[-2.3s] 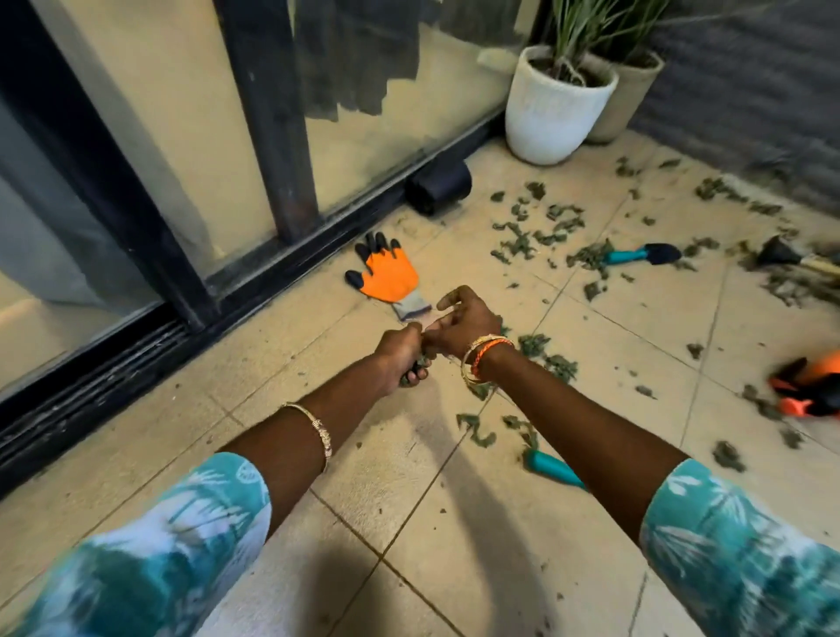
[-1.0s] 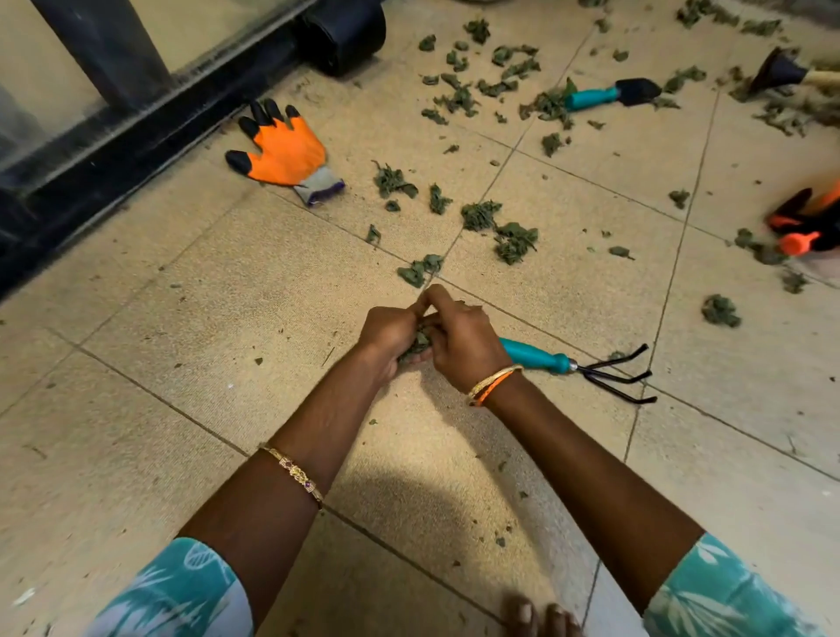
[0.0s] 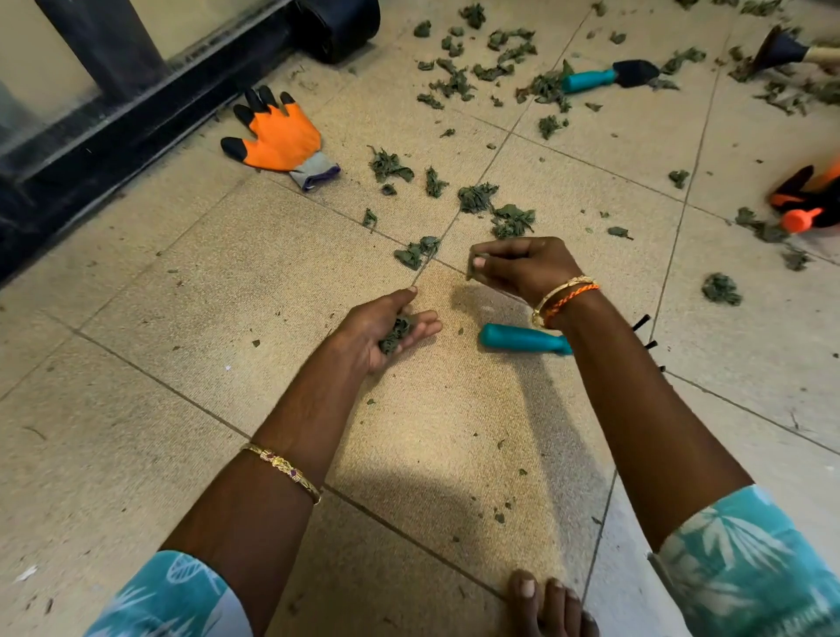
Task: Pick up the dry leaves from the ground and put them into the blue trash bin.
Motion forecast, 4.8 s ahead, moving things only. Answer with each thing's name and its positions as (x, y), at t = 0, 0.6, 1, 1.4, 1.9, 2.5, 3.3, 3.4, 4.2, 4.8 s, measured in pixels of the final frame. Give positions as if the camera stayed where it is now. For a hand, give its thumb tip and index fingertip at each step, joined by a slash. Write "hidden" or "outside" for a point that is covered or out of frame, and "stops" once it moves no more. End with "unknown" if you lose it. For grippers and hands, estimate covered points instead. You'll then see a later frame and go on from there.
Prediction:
bunch of dry leaves: (395, 335) (377, 324) (339, 322) (364, 299) (320, 271) (329, 275) (451, 277) (444, 275) (466, 260) (509, 168)
dry leaf clump: (512, 221) (512, 221) (512, 221) (512, 221) (512, 221) (512, 221) (510, 223) (510, 223) (546, 206) hidden
left hand: (416, 295)/(423, 316) (381, 289)/(389, 305) (345, 293)/(339, 301) (358, 269)/(378, 287) (320, 247)/(322, 253) (339, 238)/(348, 253) (462, 239)/(464, 255) (460, 238)/(456, 251) (479, 231)/(492, 244) (525, 151)/(532, 158)
right hand: (476, 264)/(474, 253) (428, 265)/(418, 247) (415, 282)/(399, 283) (382, 273)/(376, 255) (381, 234)/(375, 207) (391, 234)/(382, 228) (494, 232)/(500, 203) (505, 233)/(513, 206) (558, 216)/(566, 182) (572, 175)/(559, 172)

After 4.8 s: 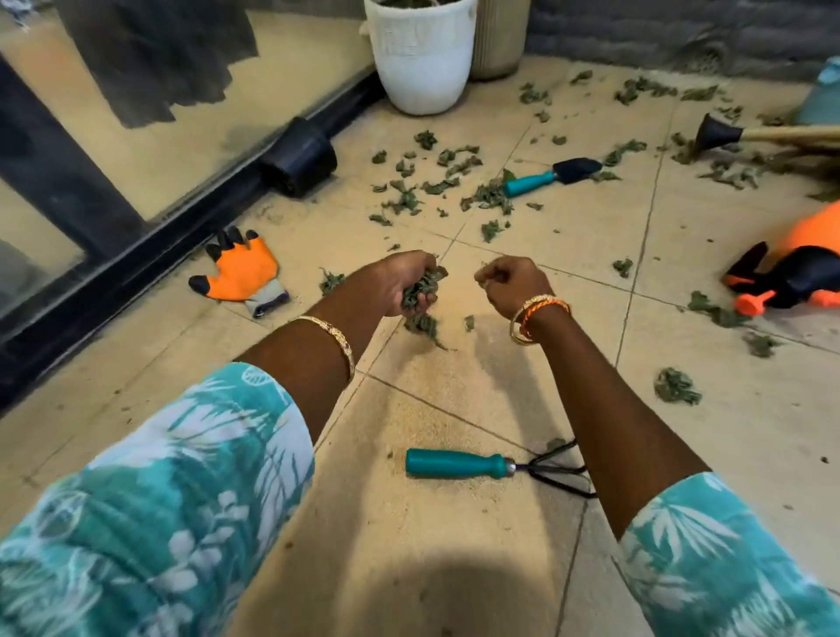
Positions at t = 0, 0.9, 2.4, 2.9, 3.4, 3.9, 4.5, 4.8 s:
bunch of dry leaves: (420, 289) (400, 275) (310, 309) (278, 307) (275, 311) (270, 318) (243, 311) (260, 315)
dry leaf clump: (423, 324) (412, 304) hidden hidden hidden hidden hidden hidden
dry leaf clump: (331, 281) (331, 281) (331, 281) (331, 281) (331, 281) (331, 281) (324, 311) (339, 309)
left hand: (435, 271)/(437, 280) (412, 261)/(396, 266) (317, 299)/(331, 301) (289, 300)/(283, 297) (291, 297)/(290, 308) (293, 303)/(290, 309) (265, 300)/(268, 292) (279, 303)/(289, 300)
right hand: (487, 287)/(475, 284) (416, 305)/(421, 300) (326, 313)/(321, 308) (369, 320)/(371, 297) (328, 302)/(325, 288) (306, 296)/(303, 287) (325, 318)/(323, 301) (345, 307)/(342, 300)

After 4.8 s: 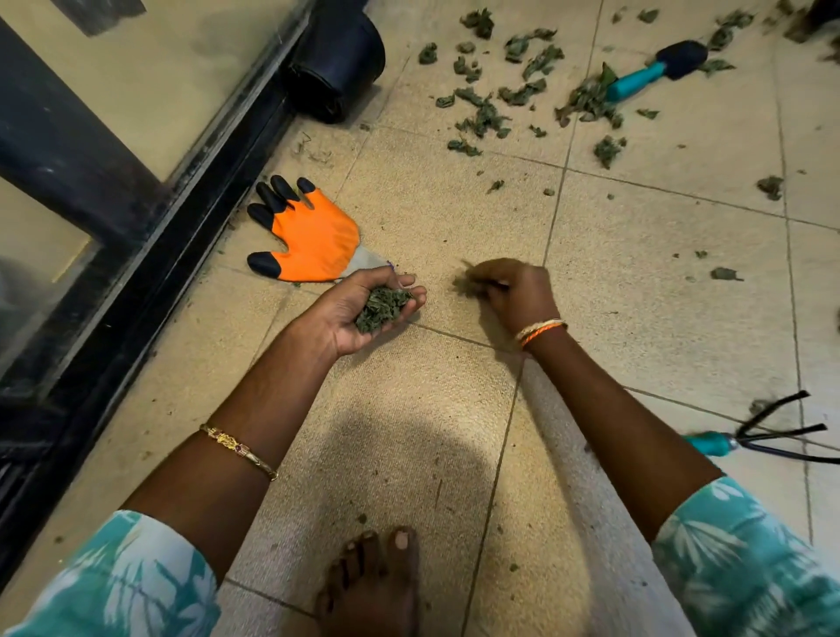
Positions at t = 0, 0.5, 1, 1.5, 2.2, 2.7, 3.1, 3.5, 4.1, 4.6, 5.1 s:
bunch of dry leaves: (381, 307) (451, 318) (429, 311) (444, 314) (494, 298) (566, 258) (580, 252) (603, 275) (704, 293) (684, 295) (686, 300)
dry leaf clump: outside outside outside outside outside outside outside outside outside (826, 310) (787, 294)
left hand: (403, 288)/(414, 282) (470, 305)/(482, 304) (457, 287)/(449, 295) (456, 288)/(462, 302) (529, 267)/(533, 285) (591, 231)/(591, 241) (603, 231)/(603, 240) (633, 256)/(641, 266) (751, 286)/(754, 294) (738, 283)/(712, 290) (726, 282)/(728, 296)
right hand: (478, 280)/(469, 271) (481, 299)/(471, 292) (483, 328)/(488, 281) (509, 318)/(494, 316) (537, 275)/(528, 268) (673, 277)/(729, 265) (655, 268)/(671, 240) (691, 296)/(681, 288) (804, 292)/(805, 280) (825, 335)/(816, 327) (797, 308)/(782, 288)

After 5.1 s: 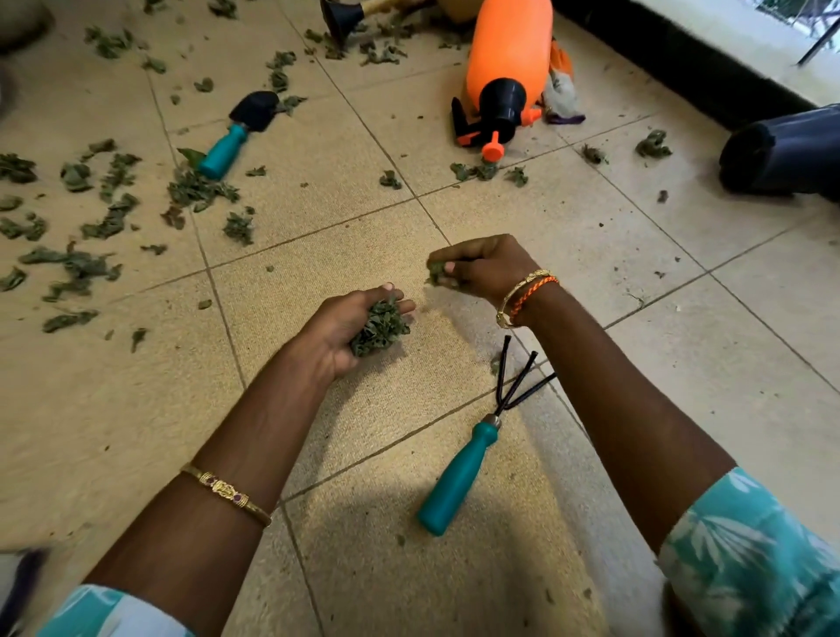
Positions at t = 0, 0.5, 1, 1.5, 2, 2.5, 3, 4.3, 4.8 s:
bunch of dry leaves: (379, 327) (342, 343) (311, 341) (303, 358) (329, 373) (324, 379) (329, 394) (200, 478) (125, 466)
left hand: (392, 293)/(405, 300) (364, 306)/(371, 320) (323, 309)/(329, 315) (320, 325)/(323, 335) (355, 328)/(357, 348) (342, 351)/(348, 358) (349, 362)/(352, 371) (221, 432)/(231, 439) (124, 408)/(142, 416)
right hand: (451, 278)/(433, 267) (371, 296)/(364, 283) (437, 295)/(425, 295) (393, 315)/(381, 321) (356, 333)/(369, 304) (440, 365)/(446, 341) (476, 394)/(460, 389) (312, 380)/(321, 358) (148, 396)/(119, 378)

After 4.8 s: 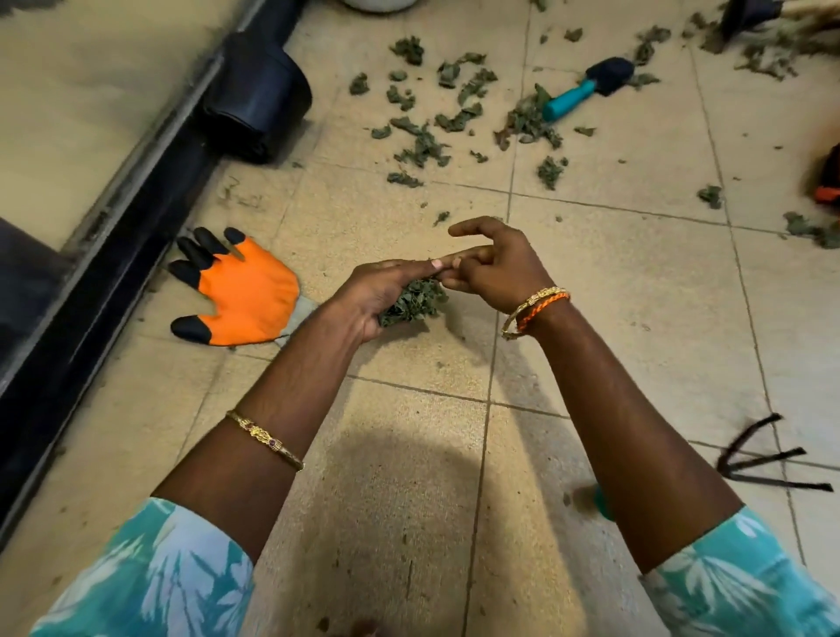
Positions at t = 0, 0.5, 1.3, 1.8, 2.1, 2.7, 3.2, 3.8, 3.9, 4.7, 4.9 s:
bunch of dry leaves: (413, 301) (347, 254) (349, 192) (359, 118) (354, 133) (350, 198) (367, 193) (384, 195) (393, 195) (375, 199) (368, 203)
left hand: (446, 262)/(433, 274) (357, 228)/(366, 234) (356, 157)/(367, 169) (367, 87)/(372, 99) (353, 105)/(362, 118) (358, 165)/(357, 190) (376, 170)/(382, 173) (396, 169)/(406, 177) (404, 165)/(417, 178) (391, 172)/(394, 187) (381, 175)/(383, 187)
right hand: (458, 263)/(449, 239) (427, 236)/(426, 214) (377, 139)/(391, 118) (411, 66)/(403, 70) (434, 134)/(426, 128) (402, 191)/(384, 162) (449, 134)/(438, 134) (446, 134)/(440, 122) (444, 114)/(443, 94) (437, 192)/(443, 166) (407, 204)/(414, 190)

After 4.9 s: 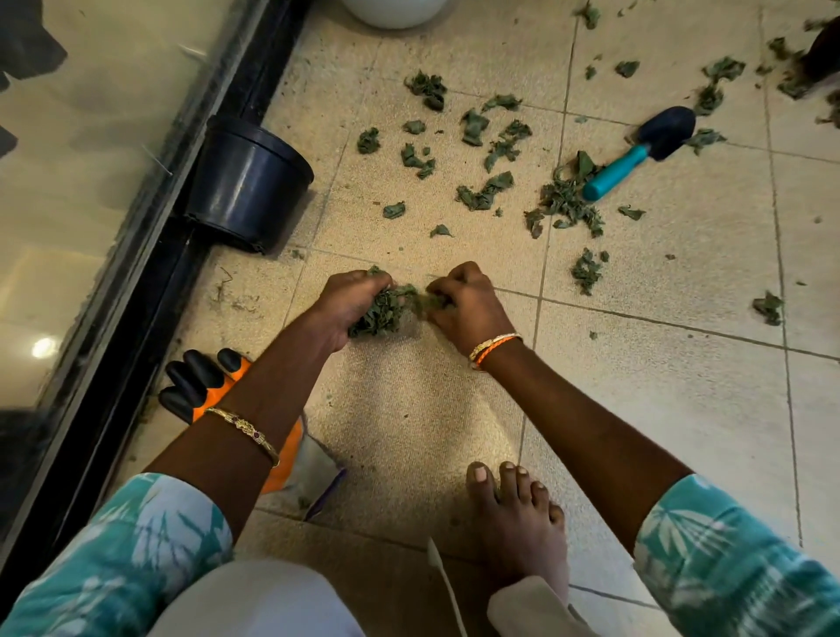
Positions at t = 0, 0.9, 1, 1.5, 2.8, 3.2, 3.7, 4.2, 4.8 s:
bunch of dry leaves: (379, 309) (354, 291) (344, 290) (318, 306) (312, 340) (418, 322) (458, 323) (478, 323) (467, 310)
dry leaf clump: (587, 269) (587, 269) (587, 269) (587, 269) (587, 269) (587, 269) (572, 296) (596, 306) hidden
left hand: (396, 280)/(397, 287) (359, 263)/(369, 272) (352, 263)/(362, 266) (310, 256)/(326, 281) (298, 309)/(313, 321) (412, 291)/(424, 303) (456, 293)/(470, 307) (479, 290)/(492, 304) (468, 278)/(479, 290)
right hand: (424, 313)/(432, 289) (450, 254)/(448, 221) (429, 258)/(435, 219) (423, 335)/(412, 327) (393, 312)/(379, 313) (615, 255)/(599, 241) (558, 333)/(559, 297) (603, 305)/(589, 296) (591, 261)/(580, 253)

